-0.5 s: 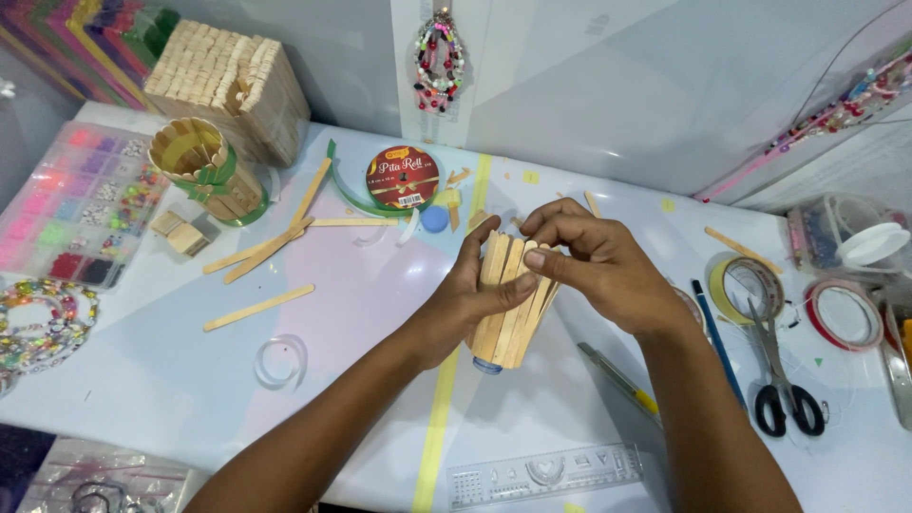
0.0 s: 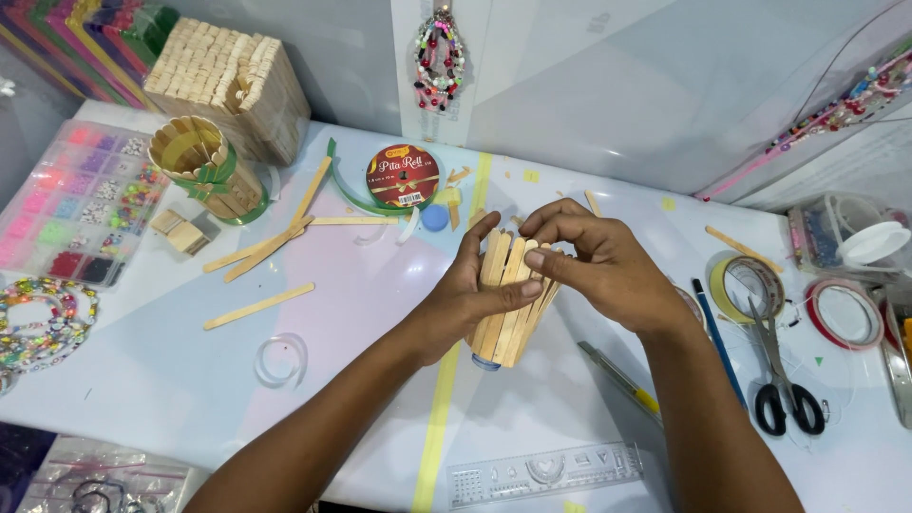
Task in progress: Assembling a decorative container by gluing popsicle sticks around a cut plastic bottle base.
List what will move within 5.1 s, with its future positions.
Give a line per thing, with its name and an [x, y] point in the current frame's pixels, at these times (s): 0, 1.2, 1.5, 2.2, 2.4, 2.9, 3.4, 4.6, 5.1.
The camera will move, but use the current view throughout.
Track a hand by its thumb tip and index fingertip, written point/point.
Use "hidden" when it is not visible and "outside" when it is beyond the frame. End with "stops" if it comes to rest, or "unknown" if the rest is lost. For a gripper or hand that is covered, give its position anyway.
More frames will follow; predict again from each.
popsicle-stick-covered plastic bottle: [510, 302] [526, 286] [535, 283] [518, 292] [516, 293] [516, 295] [520, 304] [526, 316] [529, 336]
left hand: [542, 296]/[495, 221] [539, 326]/[503, 204] [560, 345]/[517, 210] [564, 346]/[517, 213] [559, 345]/[518, 217] [561, 347]/[520, 211] [565, 358]/[529, 214] [571, 363]/[540, 227] [572, 377]/[552, 243]
right hand: [528, 256]/[523, 262] [504, 376]/[509, 260] [497, 363]/[502, 283] [472, 376]/[477, 293] [471, 378]/[474, 293] [465, 377]/[469, 293] [460, 374]/[466, 289] [462, 366]/[470, 280] [466, 369]/[472, 282]

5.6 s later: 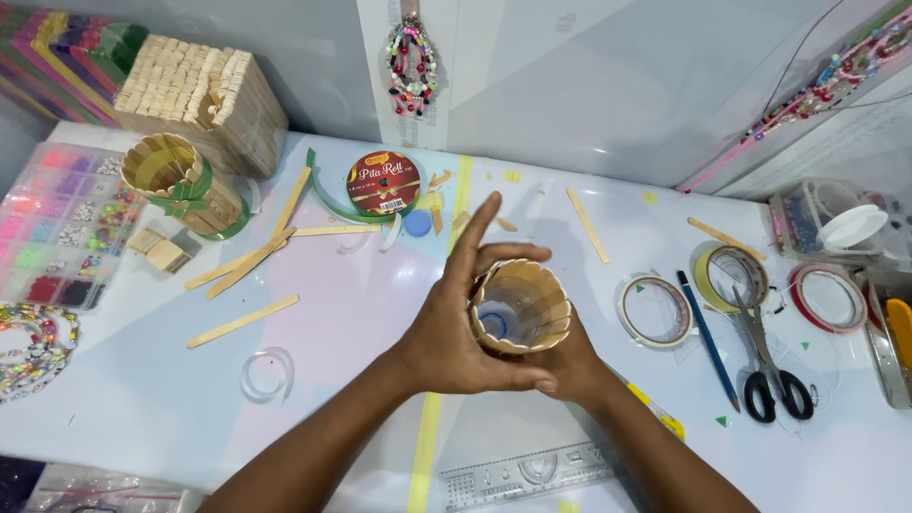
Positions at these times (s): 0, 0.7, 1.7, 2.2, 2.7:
popsicle-stick-covered plastic bottle: [519, 308] [503, 302] [475, 298] [472, 300] [480, 294]
left hand: [550, 387]/[492, 196] [543, 346]/[497, 204] [514, 306]/[469, 200] [514, 310]/[475, 197] [521, 306]/[480, 200]
right hand: [453, 363]/[459, 277] [452, 362]/[459, 275] [516, 291]/[507, 271] [514, 294]/[508, 277] [454, 370]/[469, 272]

